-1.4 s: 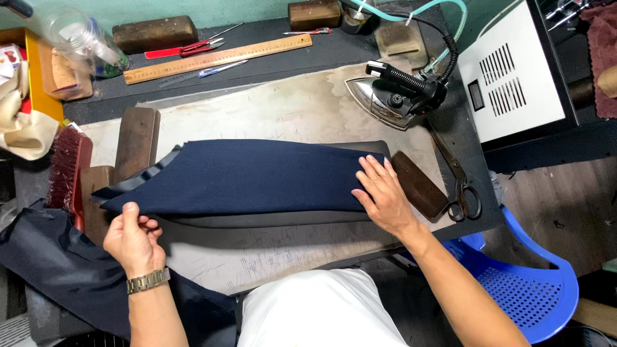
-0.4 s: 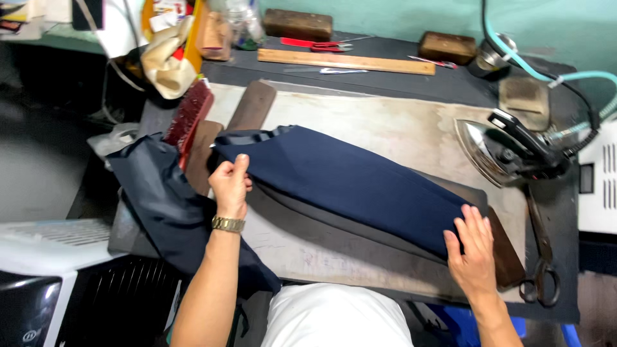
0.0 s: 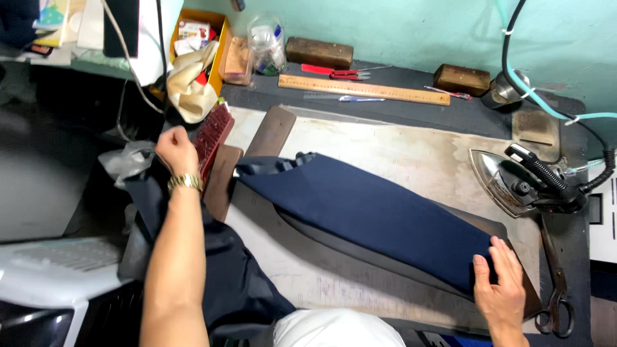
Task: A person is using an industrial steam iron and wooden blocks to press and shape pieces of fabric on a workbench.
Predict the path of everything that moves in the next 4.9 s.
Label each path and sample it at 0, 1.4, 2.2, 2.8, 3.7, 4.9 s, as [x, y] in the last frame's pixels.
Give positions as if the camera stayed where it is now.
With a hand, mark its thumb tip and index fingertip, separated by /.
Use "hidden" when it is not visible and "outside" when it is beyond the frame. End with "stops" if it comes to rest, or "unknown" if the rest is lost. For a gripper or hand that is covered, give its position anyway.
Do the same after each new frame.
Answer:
tan pressing cloth: [191, 87] [369, 141] [468, 134] [379, 229] [398, 225] [395, 222]
left hand: [179, 131]/[185, 133] outside [401, 117]/[419, 119] [310, 251]/[322, 244] [323, 187]/[315, 185] [386, 235]/[382, 203]
right hand: [479, 258]/[490, 247] [464, 141]/[471, 149] outside [435, 337]/[457, 324] [441, 257]/[455, 236] [437, 255]/[453, 234]

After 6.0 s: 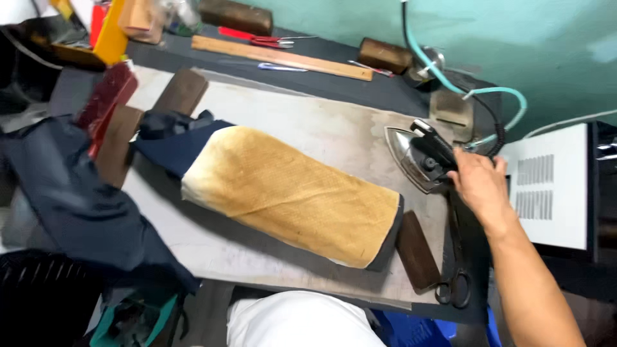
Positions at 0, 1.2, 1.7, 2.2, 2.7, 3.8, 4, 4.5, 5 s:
steam iron: [429, 157] [319, 223] [318, 226] [293, 224] [285, 216] [288, 224] stops
left hand: outside/[168, 331] [241, 249]/[238, 241] [219, 171]/[234, 158] [220, 170]/[237, 156] [205, 162]/[218, 152] [176, 165]/[171, 179] [175, 168]/[170, 182] [174, 181]/[178, 181] [177, 178]/[179, 179]
right hand: [447, 172]/[455, 155] [289, 220]/[313, 205] [293, 224]/[320, 215] [264, 225]/[293, 218] [256, 219]/[291, 221] [192, 206]/[191, 199] [195, 208]/[194, 202] [200, 212]/[202, 207] [204, 198]/[202, 196]

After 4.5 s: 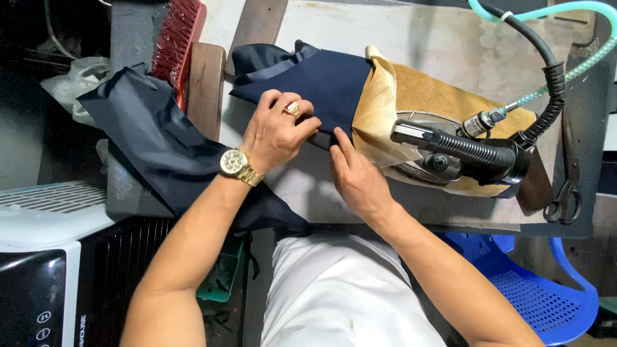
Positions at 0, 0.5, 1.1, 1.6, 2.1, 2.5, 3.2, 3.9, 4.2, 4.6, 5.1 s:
left hand: [320, 122]/[316, 122] [316, 118]/[312, 120] [325, 118]/[318, 115] [320, 112]/[319, 115] [324, 114]/[321, 117] [323, 111]/[318, 115] [321, 112]/[320, 117] [317, 118]/[317, 120] [316, 118]/[314, 122] [310, 118]/[309, 125] [335, 114]/[342, 102]
right hand: [334, 155]/[336, 149] [331, 140]/[327, 138] [330, 133]/[325, 126] [329, 131]/[325, 120] [328, 132]/[324, 118] [332, 129]/[328, 113] [329, 130]/[327, 118] [327, 136]/[326, 126] [326, 137]/[326, 127] [336, 155]/[335, 150] [333, 156]/[334, 153]

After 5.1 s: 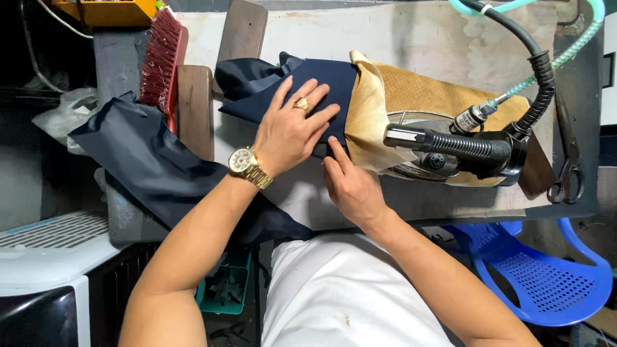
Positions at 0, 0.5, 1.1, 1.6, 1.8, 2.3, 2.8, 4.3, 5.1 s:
steam iron: [446, 150] [444, 148] [426, 146] [413, 144] [412, 144] [389, 128] [396, 130] [380, 126] [374, 138]
left hand: [327, 120]/[333, 107] [316, 124]/[330, 100] [308, 115]/[324, 93] [302, 106]/[318, 86] [302, 105]/[317, 83] [289, 115]/[306, 99] [287, 117]/[293, 92] [265, 117]/[264, 80] [243, 101]/[246, 80]
right hand: [329, 162]/[330, 159] [422, 155]/[442, 122] [391, 145]/[426, 137] [385, 146]/[423, 142] [384, 142]/[430, 142] [369, 121]/[407, 124] [383, 124]/[421, 129] [363, 119]/[401, 119] [353, 144]/[391, 138]

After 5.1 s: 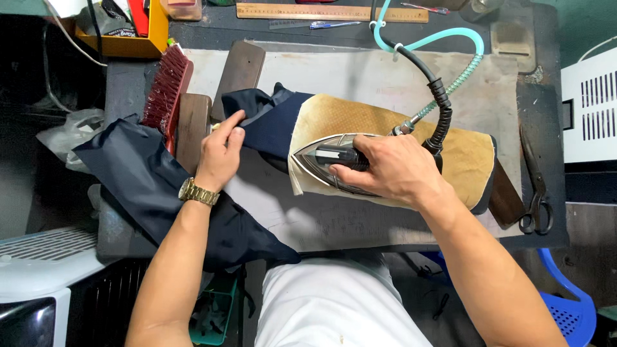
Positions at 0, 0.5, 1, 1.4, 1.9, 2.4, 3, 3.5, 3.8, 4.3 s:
steam iron: [355, 166] [358, 162] [365, 159] [362, 161] [367, 160] [358, 155] [358, 161] [363, 164] [361, 156] [401, 135]
flat dark wooden block: [241, 69] [248, 68] [226, 33] [179, 33] [282, 125] [268, 125] stops
left hand: [239, 129]/[243, 110] [269, 86]/[237, 63] [230, 51]/[211, 30] [201, 61]/[167, 26] [282, 157]/[280, 133] [270, 156]/[266, 131] stops
right hand: [334, 170]/[368, 166] [337, 170]/[369, 165] [338, 169]/[367, 164] [336, 169]/[374, 162] [340, 157]/[370, 159] [333, 159]/[364, 157] [337, 170]/[365, 165] [341, 176]/[371, 168] [335, 155]/[365, 149] [385, 103]/[413, 121]

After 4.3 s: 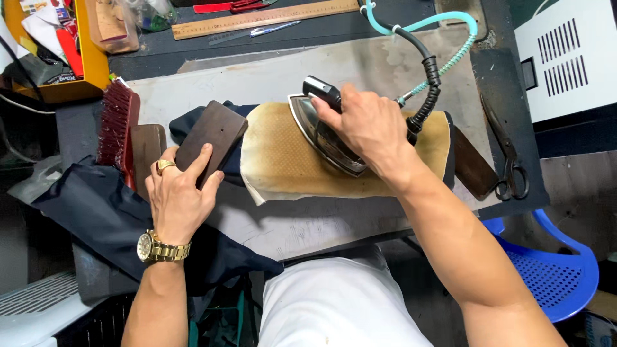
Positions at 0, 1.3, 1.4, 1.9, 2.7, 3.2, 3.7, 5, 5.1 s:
steam iron: [339, 130] [307, 159] [308, 161] [309, 162] [311, 162] [340, 138] [375, 143] [389, 169] [389, 169]
flat dark wooden block: [209, 142] [209, 141] [210, 142] [210, 142] [210, 142] [227, 121] [284, 162] [278, 163] [279, 163]
left hand: [220, 174]/[209, 149] [220, 175]/[208, 149] [220, 175]/[208, 149] [220, 175]/[209, 149] [220, 174]/[209, 149] [232, 157]/[226, 126] [269, 184]/[282, 163] [265, 187]/[276, 164] [265, 186]/[277, 164]
right hand: [314, 101]/[351, 113] [281, 173]/[315, 162] [282, 177]/[316, 165] [283, 184]/[319, 171] [284, 181]/[318, 170] [317, 119]/[346, 134] [360, 129]/[392, 139] [370, 193]/[398, 178] [370, 196]/[398, 180]

